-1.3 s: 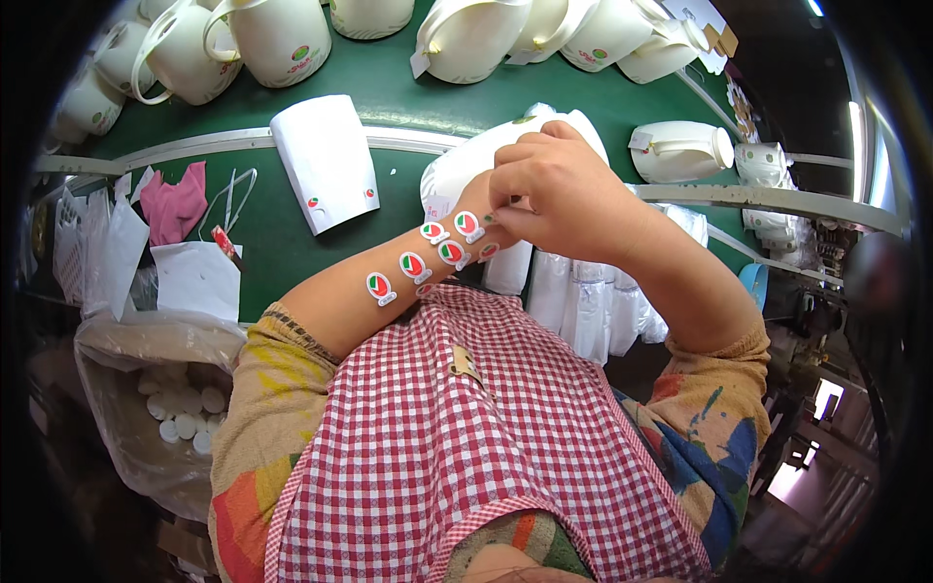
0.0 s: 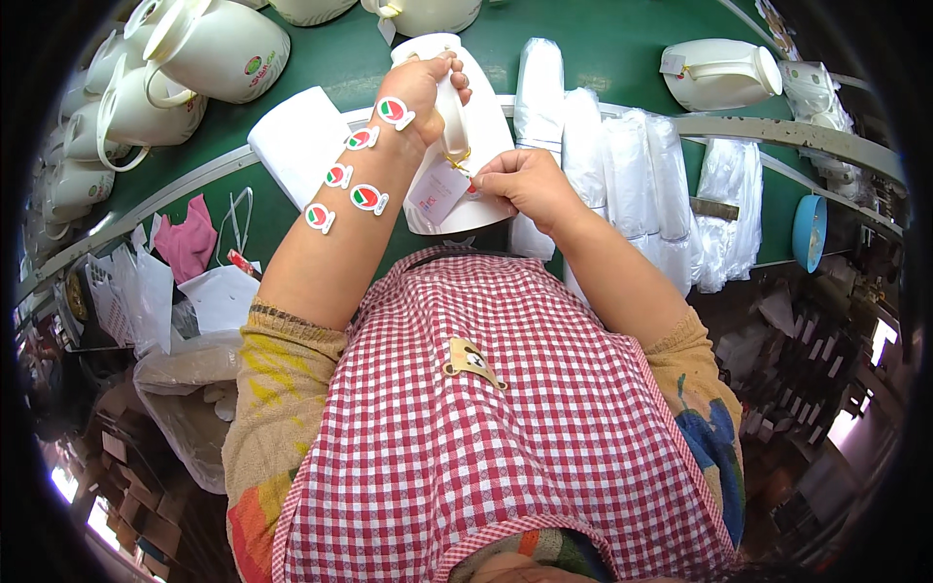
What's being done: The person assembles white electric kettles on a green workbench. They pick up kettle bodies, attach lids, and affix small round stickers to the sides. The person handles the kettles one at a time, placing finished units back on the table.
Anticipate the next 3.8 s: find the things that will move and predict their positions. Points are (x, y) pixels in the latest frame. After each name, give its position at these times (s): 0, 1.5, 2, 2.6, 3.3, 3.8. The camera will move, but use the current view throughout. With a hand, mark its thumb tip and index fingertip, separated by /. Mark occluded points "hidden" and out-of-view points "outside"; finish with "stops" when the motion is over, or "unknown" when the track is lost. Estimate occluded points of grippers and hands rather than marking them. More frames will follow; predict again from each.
white kettle with lid: (455, 138) (664, 0) (679, 11) stops
white kettle with lid: outside outside outside outside hidden (489, 46)
white kettle with lid: (427, 12) (427, 12) outside outside outside outside
left hand: (446, 59)/(457, 54) (520, 100)/(523, 84) outside (331, 37)/(322, 27) (435, 56)/(436, 18) (515, 135)/(522, 130)
right hand: (473, 182)/(476, 185) (671, 5)/(677, 5) outside outside unknown

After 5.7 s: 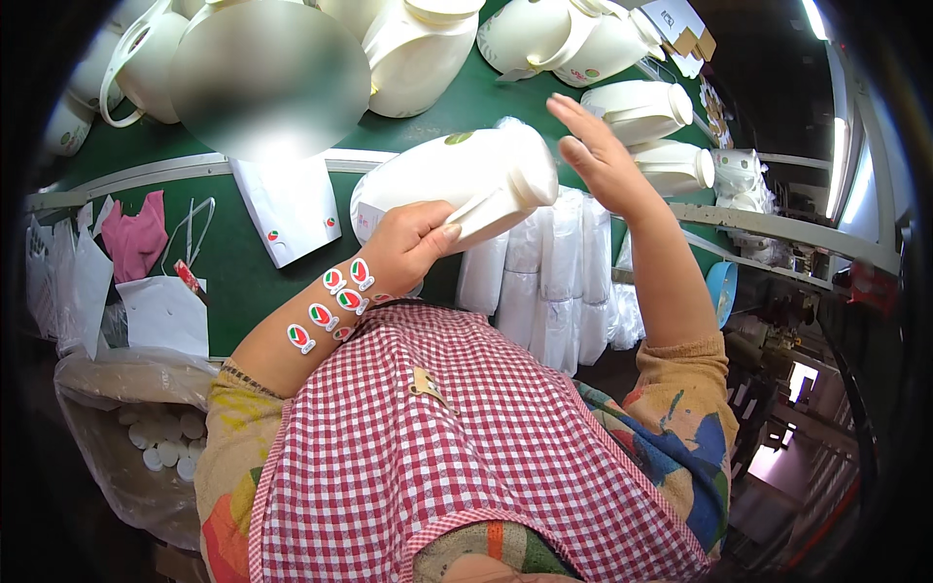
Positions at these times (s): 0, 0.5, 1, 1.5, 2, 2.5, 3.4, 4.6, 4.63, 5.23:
white kettle with lid: (455, 185) (451, 186) (455, 187) (445, 184) (457, 189) (460, 186) (450, 209) (603, 136) (616, 133) (632, 134)
round red and green sticker: hidden hidden hidden hidden (451, 263) (461, 251) (474, 258) hidden hidden hidden
left hand: (454, 227)/(449, 238) (442, 221)/(441, 232) (441, 229)/(439, 238) (472, 226)/(473, 216) (515, 230)/(505, 225) (526, 217)/(524, 209) (472, 141)/(471, 141) (582, 223)/(585, 210) (588, 217)/(589, 202) (459, 214)/(459, 206)
right hand: (543, 140)/(549, 108) (560, 141)/(552, 145) (531, 224)/(513, 133) (512, 162)/(515, 118) (468, 253)/(456, 233) (480, 244)/(478, 237) (478, 253)/(475, 252) (605, 189)/(609, 184) (616, 183)/(619, 180) (635, 151)/(635, 149)

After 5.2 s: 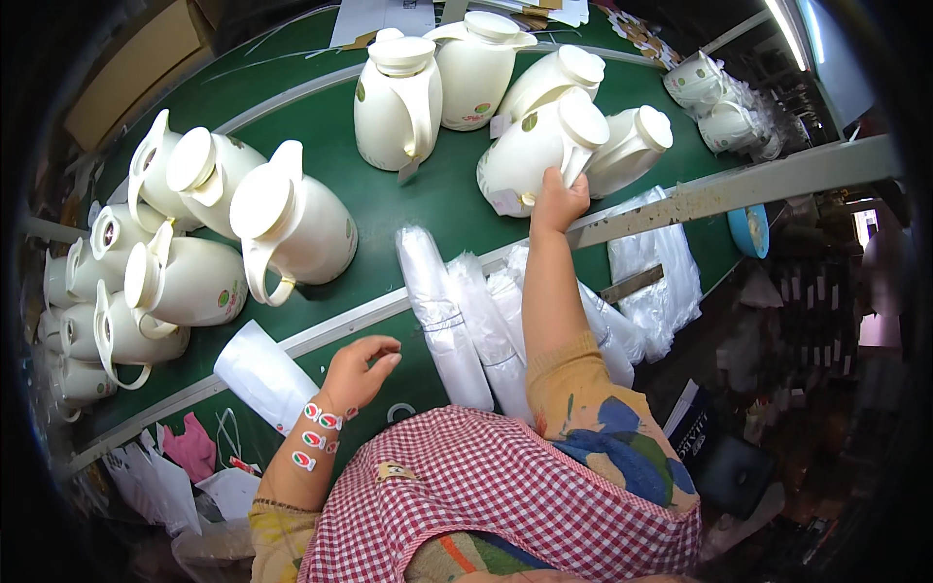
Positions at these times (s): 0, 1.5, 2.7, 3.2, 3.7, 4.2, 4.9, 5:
white kettle with lid: (539, 153) (552, 128) stops
white kettle with lid: (474, 70) (527, 31) (370, 376) (374, 364) (377, 351) (386, 347) (379, 355) (377, 353)
left hand: (397, 359)/(397, 347) (395, 377)/(398, 360) (368, 406)/(346, 370) (390, 396)/(369, 378) (402, 390)/(386, 377) (398, 387)/(386, 372) (392, 387)/(384, 372) (399, 382)/(388, 366)
right hand: (554, 169)/(555, 165) outside (417, 390)/(363, 334) (432, 361)/(389, 319) (423, 337)/(405, 261) (450, 346)/(449, 256) (431, 354)/(393, 305) (416, 331)/(391, 281)

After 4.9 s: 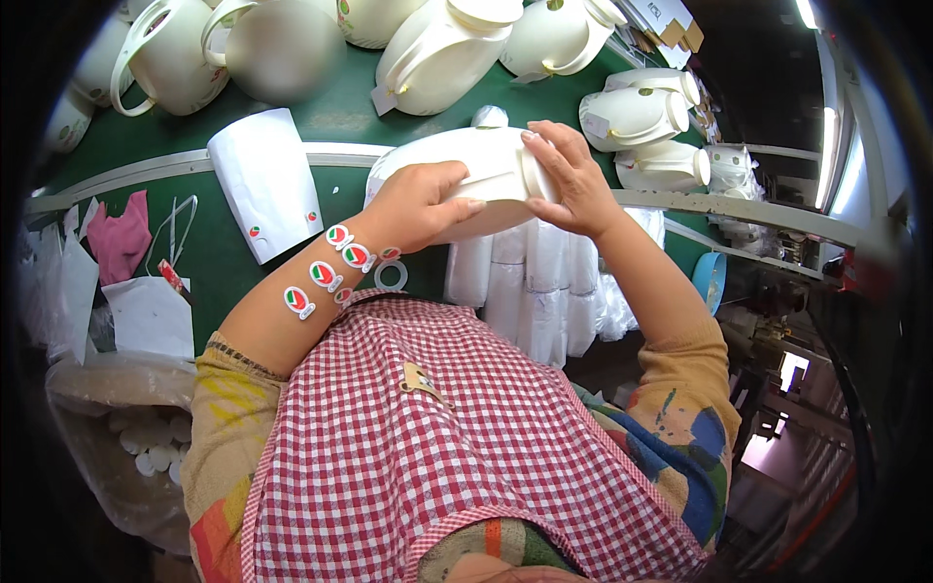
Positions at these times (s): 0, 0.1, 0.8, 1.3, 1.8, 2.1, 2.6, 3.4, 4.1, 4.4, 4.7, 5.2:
white kettle with lid: (464, 179) (461, 176) (457, 156) (438, 216) (440, 207) (441, 206) (444, 205) (650, 132) (631, 54) (622, 58) stops
white kettle with lid: (558, 35) (558, 35) (558, 35) (558, 35) (558, 35) (558, 35) (558, 35) (558, 35) (558, 35) (566, 37) (579, 47) (514, 144)
round red and green sticker: hidden hidden (443, 257) (486, 254) (457, 271) (447, 257) (444, 251) hidden hidden hidden hidden hidden
left hand: (480, 206)/(462, 195) (488, 204)/(470, 192) (486, 165)/(465, 166) (476, 165)/(476, 160) (477, 148)/(476, 148) (482, 148)/(480, 148) (483, 149)/(481, 150) (563, 201)/(558, 181) (407, 225)/(407, 209) (422, 212)/(423, 198) (439, 223)/(439, 208) (512, 221)/(521, 198)
right hand: (524, 197)/(526, 137) (522, 171)/(529, 121) (455, 255)/(455, 247) (494, 252)/(494, 247) (462, 264)/(459, 265) (453, 251)/(450, 249) (449, 250)/(466, 232) (668, 155)/(663, 155) (632, 54)/(630, 51) (609, 54)/(605, 60) (613, 65)/(604, 63) (527, 201)/(528, 176)

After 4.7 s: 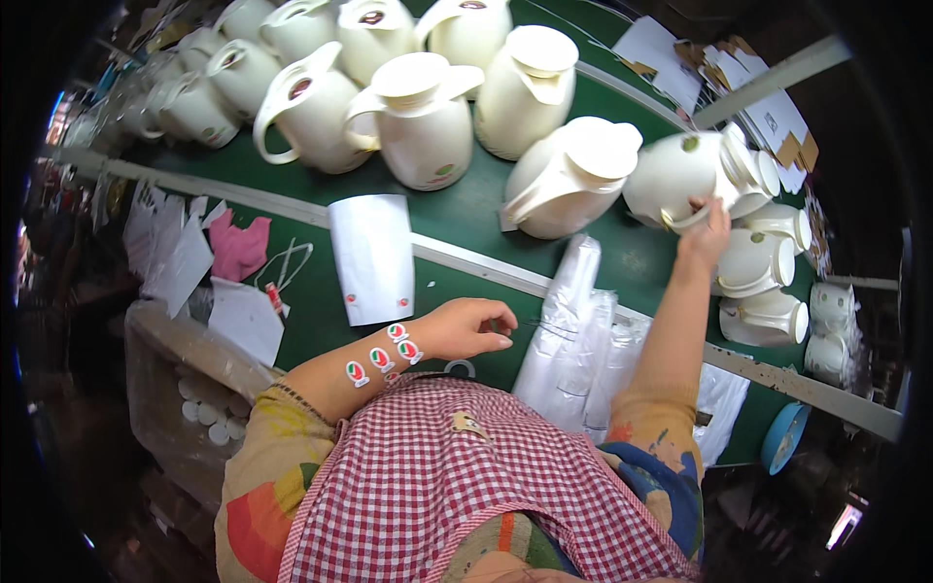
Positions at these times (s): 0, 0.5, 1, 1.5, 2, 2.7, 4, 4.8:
white kettle with lid: (685, 178) (581, 288) (495, 324) (498, 324) (500, 335) (501, 330) (488, 323) (501, 314)
round red and green sticker: hidden hidden hidden hidden hidden hidden (434, 365) (455, 357)
left hand: (506, 346)/(512, 330) (555, 371)/(574, 349) (483, 355)/(484, 364) (476, 356)/(484, 360) (486, 368)/(485, 374) (492, 357)/(488, 364) (538, 358)/(541, 350) (540, 328)/(543, 324)
right hand: (718, 200)/(710, 197) (573, 357)/(580, 333) (568, 400)/(582, 363) (554, 351)/(562, 292) (552, 372)/(558, 327) (555, 352)/(569, 300) (493, 360)/(494, 332) (471, 366)/(468, 357)

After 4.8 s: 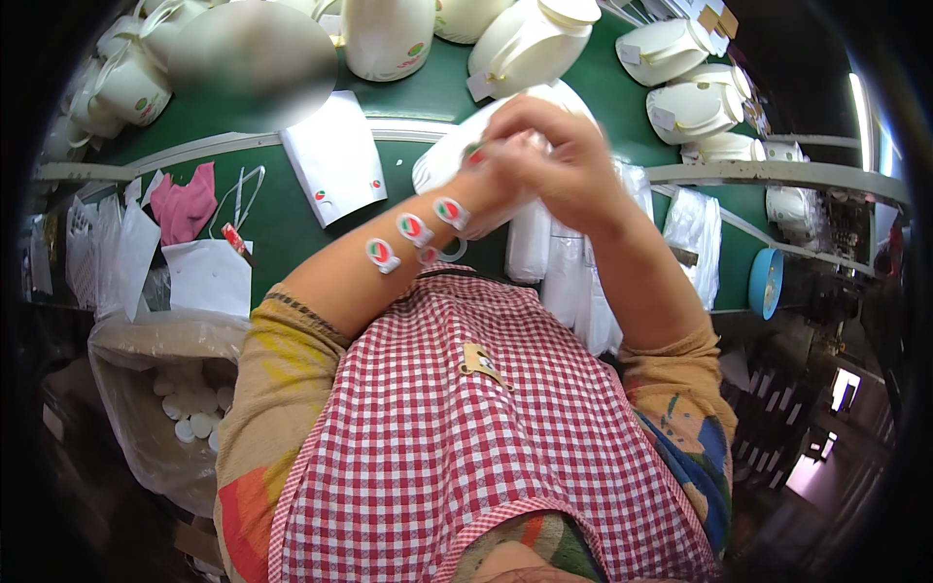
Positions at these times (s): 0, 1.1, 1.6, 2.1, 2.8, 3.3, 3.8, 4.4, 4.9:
white kettle with lid: (488, 153) (491, 188) (502, 193) (678, 99) (653, 90) stops
white kettle with lid: (531, 44) (531, 44) (531, 44) (531, 44) (541, 45) (502, 155) (491, 170) (495, 171) (502, 160)
round red and green sticker: (475, 154) (494, 235) (502, 241) hidden hidden hidden hidden hidden hidden
left hand: (534, 150)/(534, 148) (511, 132)/(507, 135) (528, 159)/(528, 153) (570, 114)/(565, 105) (536, 60)/(535, 65) (493, 169)/(492, 171) (498, 202)/(498, 202) (502, 189)/(496, 187) (530, 188)/(512, 186)
right hand: (495, 159)/(489, 152) (497, 230)/(496, 233) (533, 251)/(545, 242) (689, 114)/(684, 117) (670, 84)/(677, 71) (555, 151)/(539, 84) (553, 178)/(537, 118) (551, 174)/(549, 105) (553, 133)/(566, 90)

